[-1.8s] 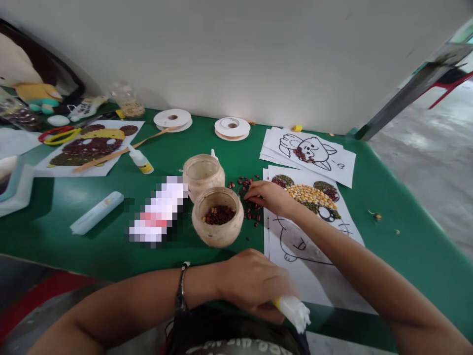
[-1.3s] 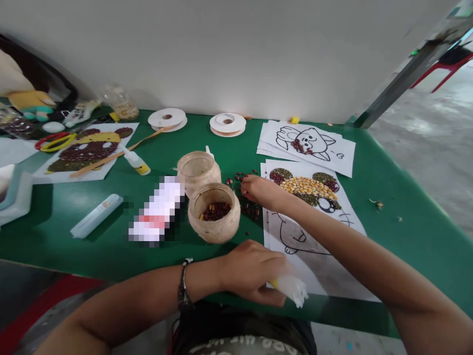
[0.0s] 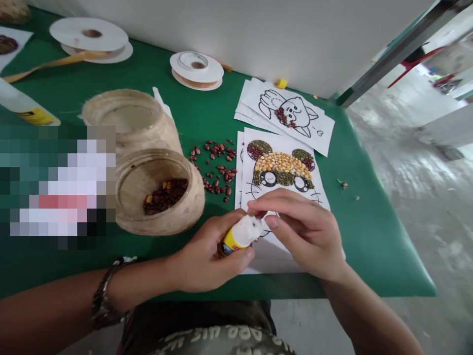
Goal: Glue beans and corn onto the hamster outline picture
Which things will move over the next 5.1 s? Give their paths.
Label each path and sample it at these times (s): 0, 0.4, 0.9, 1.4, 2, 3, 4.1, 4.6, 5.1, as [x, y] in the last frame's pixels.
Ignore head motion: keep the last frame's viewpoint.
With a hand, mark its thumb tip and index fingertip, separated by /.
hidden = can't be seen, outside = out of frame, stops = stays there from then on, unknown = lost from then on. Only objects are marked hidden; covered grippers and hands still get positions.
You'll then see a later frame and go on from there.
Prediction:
left hand: [253, 246]/[256, 243] [251, 257]/[247, 256] [243, 252]/[238, 252] [245, 248]/[239, 250] [247, 245]/[241, 248] [254, 244]/[248, 252] [253, 241]/[248, 250] stops
right hand: [265, 217]/[247, 209] [259, 236]/[240, 221] [253, 232]/[235, 220] [256, 229]/[245, 220] [255, 227]/[253, 225] [322, 197]/[318, 195] [318, 191]/[314, 191] stops

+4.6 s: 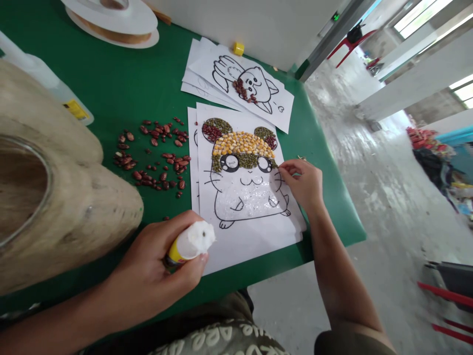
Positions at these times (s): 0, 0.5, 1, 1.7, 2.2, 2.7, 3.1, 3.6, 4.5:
white glue bottle with yellow label and crusted top: [189, 244] [190, 244] [190, 244] [191, 244] [191, 245] [192, 245] [191, 247] [192, 247] [193, 255]
left hand: [205, 246]/[198, 259] [204, 245]/[199, 259] [204, 248]/[199, 259] [205, 247]/[198, 258] [205, 246]/[198, 259] [204, 246]/[199, 259] [202, 250]/[197, 264] [206, 250]/[199, 265] [205, 258]/[197, 272]
right hand: [281, 170]/[277, 170] [281, 170]/[277, 169] [281, 171]/[277, 170] [277, 168]/[279, 170] [281, 167]/[280, 168] [283, 168]/[280, 169] [283, 170]/[280, 171] [284, 171]/[281, 171] [301, 160]/[295, 180]

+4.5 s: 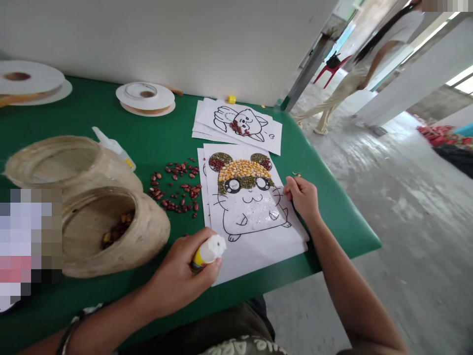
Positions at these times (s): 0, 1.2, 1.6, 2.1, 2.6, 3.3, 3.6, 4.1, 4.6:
right hand: [287, 177]/[287, 194] [259, 199]/[249, 189] [255, 200]/[246, 191] [254, 193]/[246, 181] [250, 192]/[240, 180] [254, 190]/[243, 180] [254, 191]/[244, 180] [265, 183]/[258, 183] [285, 180]/[275, 181]

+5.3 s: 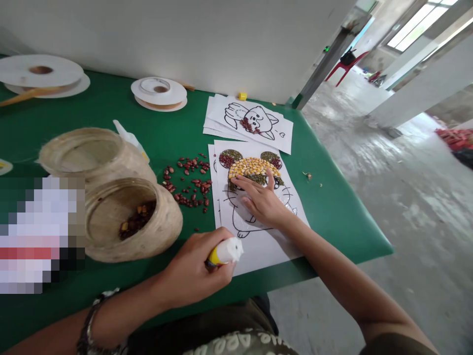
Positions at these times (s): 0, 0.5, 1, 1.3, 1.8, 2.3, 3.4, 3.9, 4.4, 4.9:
right hand: [244, 196]/[233, 182] [243, 196]/[232, 183] [244, 195]/[230, 186] [247, 194]/[233, 183] [247, 194]/[233, 187] [255, 181]/[244, 168] [278, 177]/[272, 167] [276, 172]/[269, 163] [279, 170]/[273, 160] [302, 164]/[296, 169]

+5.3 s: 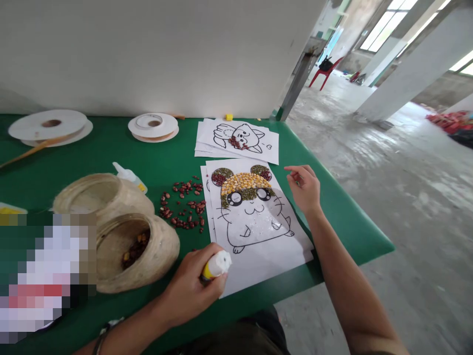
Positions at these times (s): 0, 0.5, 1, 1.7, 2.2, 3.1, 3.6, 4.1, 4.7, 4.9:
white glue bottle with yellow label and crusted top: [216, 266] [218, 265] [223, 253] outside outside [115, 256] stops
twine-wrapped jar of red beans: [135, 252] [135, 252] [135, 252] [134, 252] [164, 267] [235, 143] [248, 137] [254, 136] [264, 130] [268, 129]
left hand: [220, 270]/[218, 276] [223, 273]/[220, 275] [223, 272]/[226, 251] outside outside [101, 282]/[61, 269] [202, 250]/[201, 222] [205, 213]/[198, 192] [190, 174]/[195, 163] [193, 207]/[203, 186]
right hand: [288, 177]/[282, 172] [274, 183]/[270, 188] [215, 200]/[210, 206] [137, 315]/[111, 203] [161, 304]/[106, 249] [216, 192]/[231, 124] [229, 181]/[246, 126] [236, 190]/[256, 118] [245, 192]/[270, 99] [248, 183]/[270, 102]

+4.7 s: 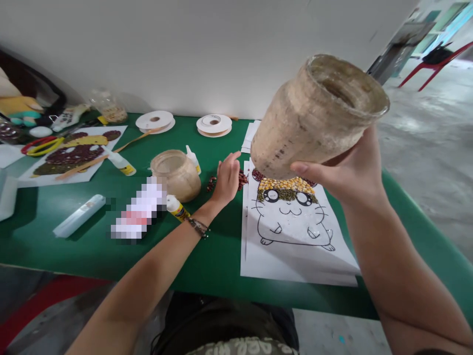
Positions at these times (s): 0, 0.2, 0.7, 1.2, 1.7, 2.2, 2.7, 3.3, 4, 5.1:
twine-wrapped jar of red beans: [316, 118] [321, 118] [270, 164] [275, 194] [247, 214] [242, 215] [233, 230] [219, 224] [206, 227] [213, 196]
small handful of red beans with corn: hidden hidden hidden hidden hidden hidden [275, 218] [274, 208] [268, 210] [262, 224]
left hand: [238, 160]/[243, 153] [238, 181]/[249, 166] [216, 189]/[224, 182] [232, 196]/[273, 202] [245, 226]/[222, 186] [242, 230]/[216, 195] [230, 253]/[216, 210] [226, 243]/[201, 209] [218, 250]/[184, 200] [263, 236]/[258, 238]
right hand: [287, 167]/[326, 87] [291, 159]/[327, 90] [254, 201]/[271, 138] [271, 238]/[279, 165] [311, 192]/[281, 186] [288, 196]/[273, 188] [286, 199]/[274, 188] [285, 190]/[273, 178] [281, 190]/[267, 177] [274, 196]/[252, 181]

